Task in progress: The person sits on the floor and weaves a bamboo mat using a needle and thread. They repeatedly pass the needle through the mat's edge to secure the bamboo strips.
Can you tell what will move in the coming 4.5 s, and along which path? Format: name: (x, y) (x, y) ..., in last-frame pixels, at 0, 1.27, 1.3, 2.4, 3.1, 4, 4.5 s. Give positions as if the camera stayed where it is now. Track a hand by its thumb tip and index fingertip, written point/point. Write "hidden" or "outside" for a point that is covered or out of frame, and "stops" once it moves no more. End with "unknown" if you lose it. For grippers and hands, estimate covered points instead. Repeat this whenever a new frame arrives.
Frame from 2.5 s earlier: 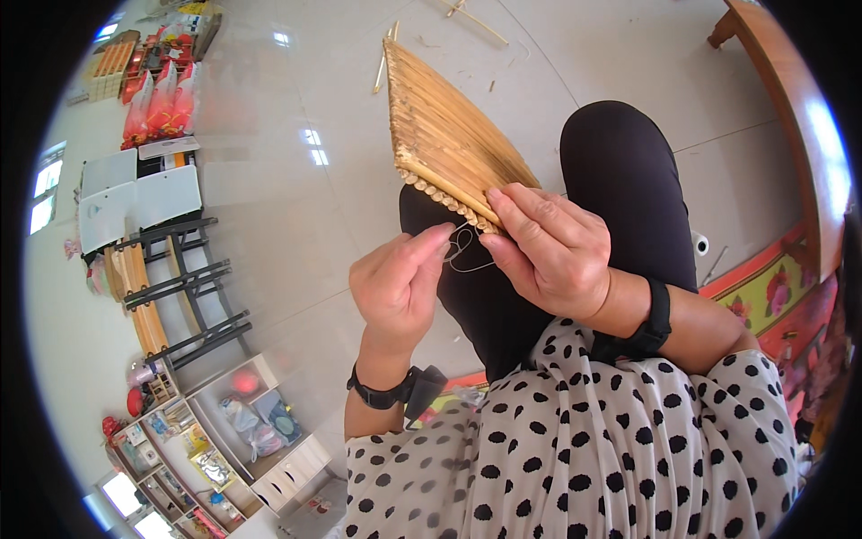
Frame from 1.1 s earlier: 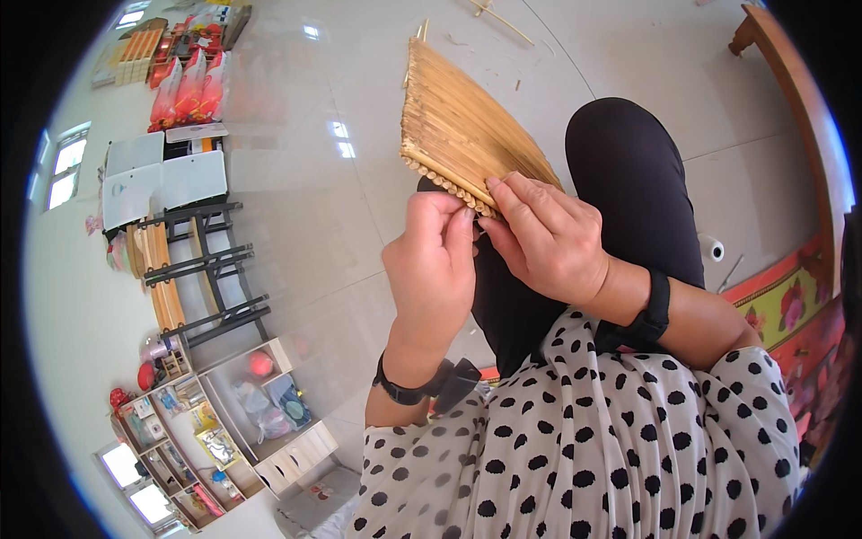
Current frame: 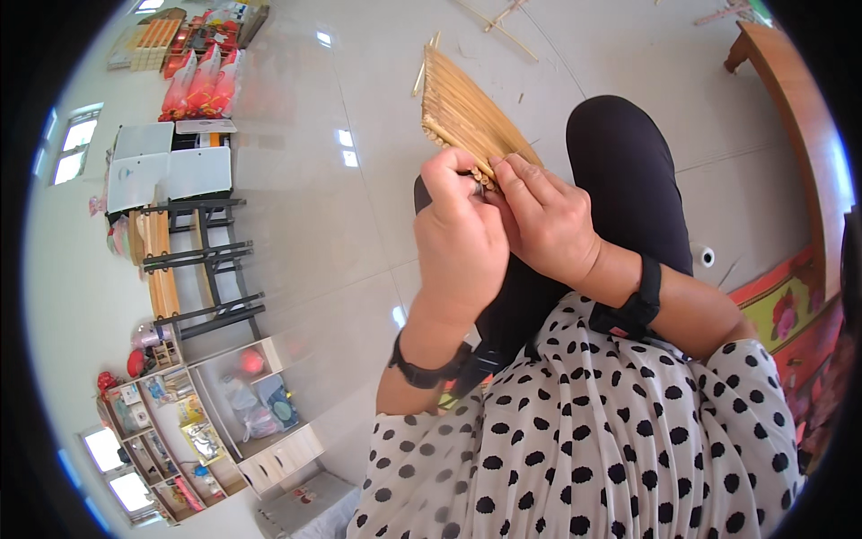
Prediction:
bamboo mat: (469, 119) (490, 137) (488, 139) (500, 171) (512, 154) (504, 157) (509, 136)
needle with white thread: (478, 189) (506, 124) (506, 125) (516, 236) (384, 270) (419, 297) (407, 298)
left hand: (476, 195)/(464, 157) (561, 198)/(548, 156) (558, 197)/(547, 159) (497, 280)/(482, 283) (349, 266)/(351, 254) (389, 299)/(391, 304) (377, 292)/(384, 291)
right hand: (496, 197)/(499, 159) (550, 124)/(566, 98) (550, 125)/(566, 99) (563, 188)/(566, 169) (564, 171)/(574, 150) (530, 244)/(536, 213) (551, 218)/(553, 179)

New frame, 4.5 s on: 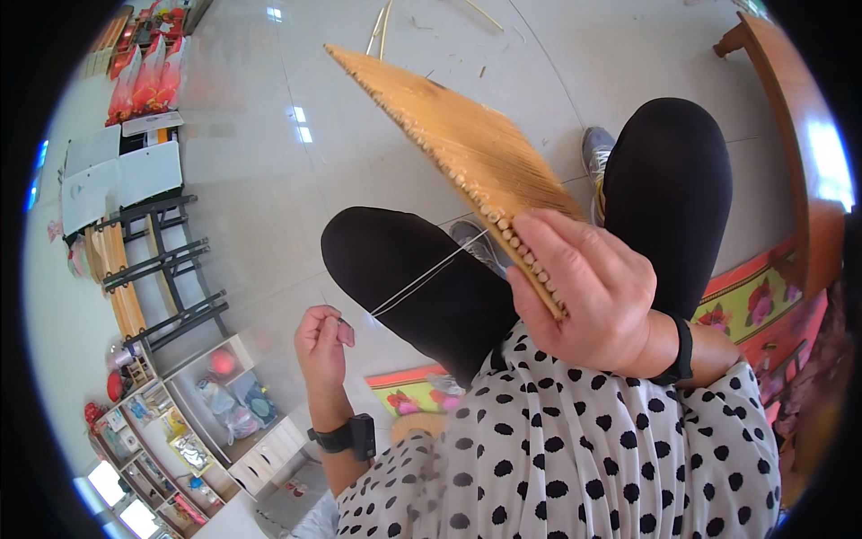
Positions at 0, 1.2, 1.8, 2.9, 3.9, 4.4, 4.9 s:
bamboo mat: (471, 155) (441, 154) (432, 149) (415, 166) (410, 246) (417, 245) (400, 250)
needle with white thread: (361, 319) (497, 197) (508, 171) (484, 202) (433, 333) stops
left hand: (328, 317)/(335, 314) (474, 228)/(474, 214) (482, 204)/(484, 191) (454, 231)/(458, 219) (414, 351)/(421, 338) (418, 345)/(422, 335) (422, 336)/(423, 332)
right hand: (524, 262)/(531, 221) (576, 156)/(584, 130) (572, 157)/(580, 131) (548, 192)/(549, 162) (491, 352)/(463, 311) (491, 343)/(470, 312) (479, 347)/(455, 313)

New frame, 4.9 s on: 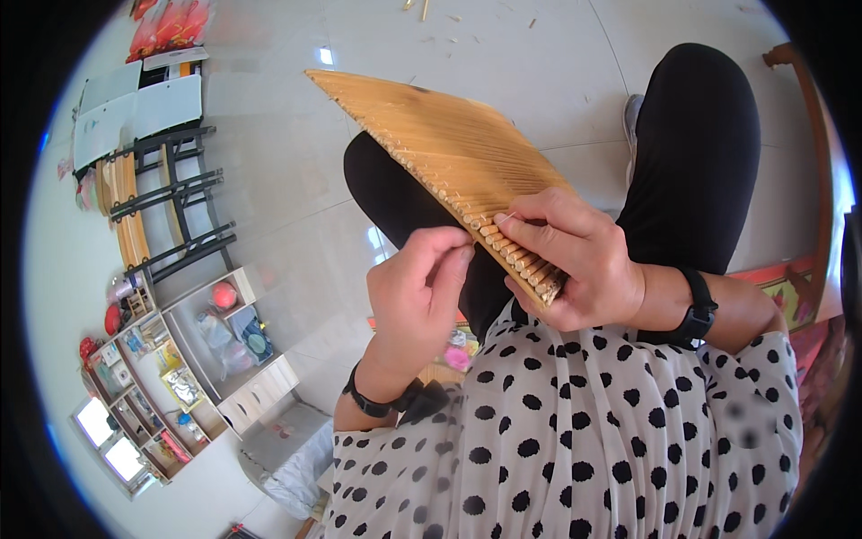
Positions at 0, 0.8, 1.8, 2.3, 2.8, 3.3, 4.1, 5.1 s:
bamboo mat: (451, 148) (457, 165) (422, 161) (472, 32) (533, 45) (489, 10) (533, 73) (499, 84)
needle with white thread: (475, 243) (450, 249) (458, 188) (483, 131) (510, 73) (535, 20) (349, 32) (346, 186)
left hand: (459, 250)/(462, 245) (444, 249)/(432, 253) (404, 162)/(398, 139) (472, 58)/(452, 37) (579, 98)/(561, 44) (555, 46)/(543, 31) (287, 79)/(320, 59) (270, 154)/(286, 139)
right hand: (521, 271)/(504, 222) (505, 282)/(478, 234) (508, 192)/(478, 161) outside (562, 12)/outside (571, 26)/outside (615, 29)/(619, 13) (561, 51)/(571, 32)

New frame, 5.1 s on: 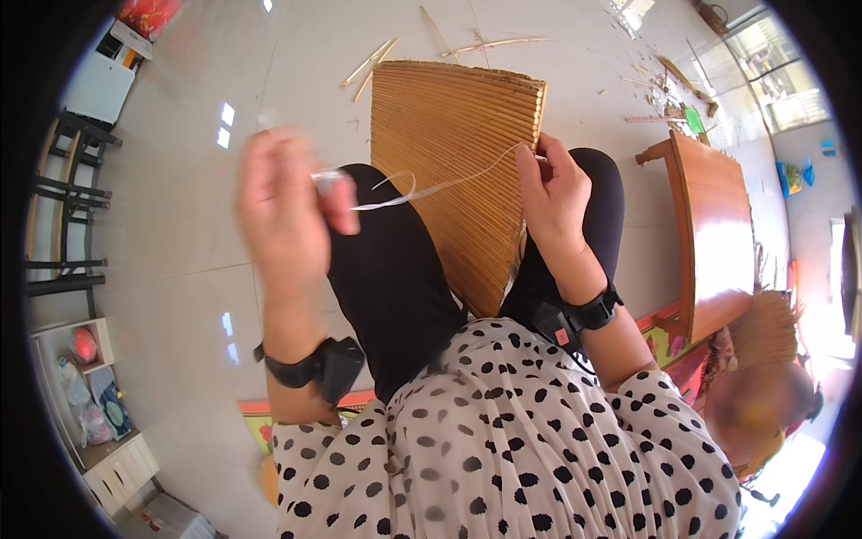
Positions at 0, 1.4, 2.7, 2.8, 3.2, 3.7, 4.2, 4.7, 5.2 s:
bamboo mat: (461, 164) (465, 159) (456, 145) (457, 145) (457, 145) (439, 141) (406, 153) stops
needle with white thread: (353, 205) (402, 162) (503, 158) (504, 158) (504, 159) (484, 170) (410, 209) (414, 212) (417, 214)
left hand: (291, 144)/(310, 138) (385, 152)/(396, 118) (467, 183)/(485, 157) (466, 184)/(484, 158) (466, 182)/(485, 158) (450, 188)/(465, 171) (382, 231)/(391, 222) (397, 220)/(405, 208) (412, 210)/(405, 215)
right hand: (518, 148)/(524, 137) (531, 155)/(536, 144) (522, 160)/(528, 147) (522, 158)/(527, 147) (521, 159)/(527, 147) (496, 170)/(504, 154) (431, 210)/(450, 180) (425, 220)/(446, 187) (427, 219)/(446, 185)

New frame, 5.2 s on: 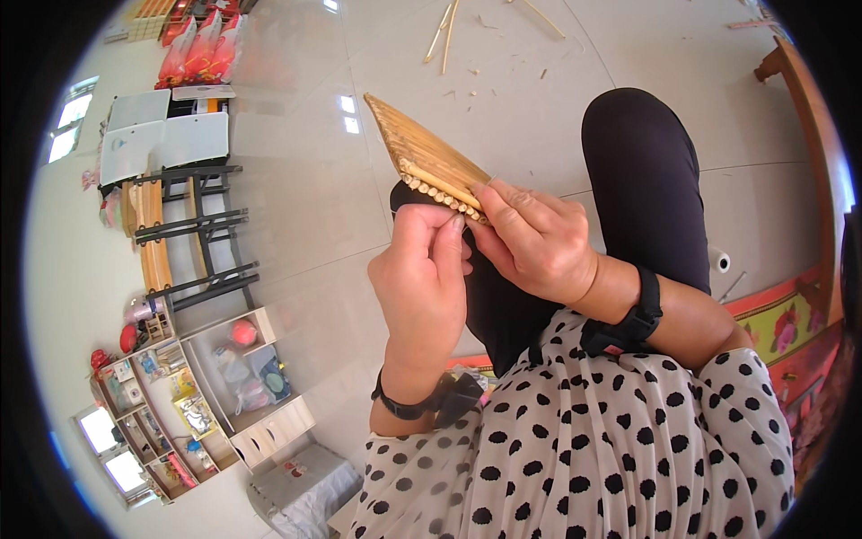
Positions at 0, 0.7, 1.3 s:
bamboo mat: (431, 159) (400, 164) (479, 37)
needle with white thread: (462, 218) (436, 202) (505, 46)
left hand: (454, 216)/(450, 222) (352, 174)/(321, 140) (474, 109)/(450, 118)
right hand: (478, 218)/(480, 184) (450, 190)/(449, 167) (482, 102)/(509, 67)

